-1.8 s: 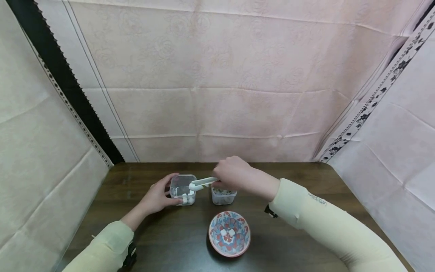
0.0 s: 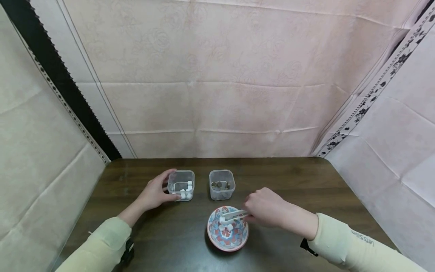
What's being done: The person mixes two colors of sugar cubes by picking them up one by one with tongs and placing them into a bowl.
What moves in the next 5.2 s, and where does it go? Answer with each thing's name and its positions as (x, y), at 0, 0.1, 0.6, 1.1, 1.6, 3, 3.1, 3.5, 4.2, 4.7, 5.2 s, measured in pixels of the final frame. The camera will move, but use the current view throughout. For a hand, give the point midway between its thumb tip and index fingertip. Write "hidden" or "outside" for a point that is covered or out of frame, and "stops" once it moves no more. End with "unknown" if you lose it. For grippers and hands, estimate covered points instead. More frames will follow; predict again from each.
white plastic tongs: (235, 216) (235, 217) (224, 201) (203, 182) (188, 176) (181, 183) (182, 182) (184, 182) (180, 183) (181, 182) (179, 185)
right hand: (247, 218) (247, 218) (238, 203) (213, 184) (199, 175) (188, 177) (188, 176) (190, 176) (186, 176) (187, 177) (183, 179)

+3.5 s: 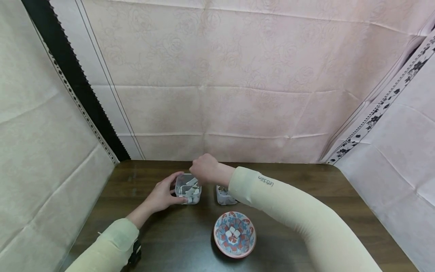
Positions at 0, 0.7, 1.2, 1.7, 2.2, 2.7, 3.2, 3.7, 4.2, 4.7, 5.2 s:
white plastic tongs: (192, 184) (188, 185) (189, 185) (186, 188) (186, 188) (192, 182) (212, 180) (235, 194) (242, 215) (239, 222) (239, 222)
white sugar cube: hidden hidden hidden hidden (187, 192) (186, 188) (202, 186) (221, 199) (230, 221) (228, 228) (227, 228)
right hand: (198, 179) (194, 178) (195, 180) (191, 182) (190, 181) (200, 180) (221, 183) (246, 198) (252, 217) (249, 224) (248, 224)

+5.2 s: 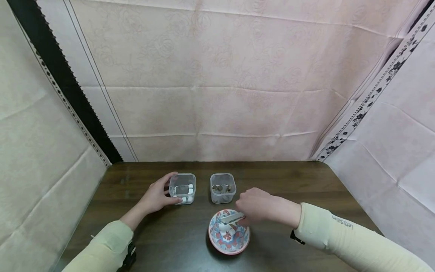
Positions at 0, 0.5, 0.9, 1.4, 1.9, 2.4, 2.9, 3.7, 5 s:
white plastic tongs: (232, 219) (233, 221) (227, 209) (214, 191) (202, 179) (193, 179) (188, 184) (184, 188) (183, 186)
right hand: (242, 221) (243, 223) (241, 210) (227, 193) (213, 180) (204, 178) (199, 179) (188, 180) (186, 178)

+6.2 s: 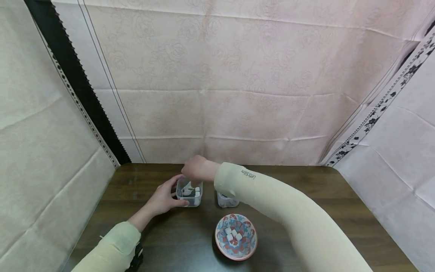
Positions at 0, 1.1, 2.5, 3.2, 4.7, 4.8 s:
white plastic tongs: (188, 187) (212, 178) (243, 221) (240, 209) (195, 187) (194, 187)
white sugar cube: (188, 192) (200, 183) (230, 229) stops
right hand: (192, 180) (224, 177) (255, 221) (253, 211) (203, 180) (201, 181)

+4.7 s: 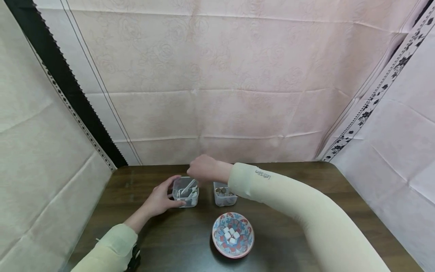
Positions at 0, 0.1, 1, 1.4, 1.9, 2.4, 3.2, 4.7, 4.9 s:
white plastic tongs: (190, 187) (189, 187) (186, 187) (187, 186) (185, 187) (183, 189) (185, 187) (234, 199) (240, 206)
white sugar cube: hidden hidden hidden hidden hidden hidden (186, 192) (221, 205) (226, 211)
right hand: (198, 180) (196, 181) (192, 180) (194, 179) (190, 181) (188, 185) (190, 186) (248, 199) (253, 206)

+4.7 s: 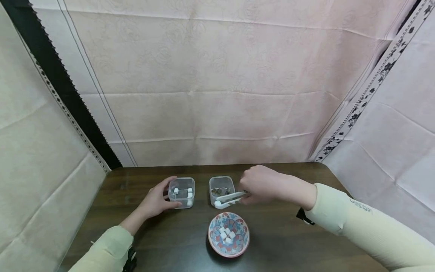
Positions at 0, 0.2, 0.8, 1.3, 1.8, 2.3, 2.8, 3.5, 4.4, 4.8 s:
white plastic tongs: (230, 199) (237, 205) (241, 218) (239, 217) (219, 200) (198, 186) (185, 183) (180, 187) (178, 190) (177, 190)
white sugar cube: (217, 204) (223, 211) (230, 224) (231, 230) stops
right hand: (244, 198) (249, 205) (251, 217) (251, 216) (232, 201) (209, 186) (192, 181) (184, 185) (181, 186) (180, 186)

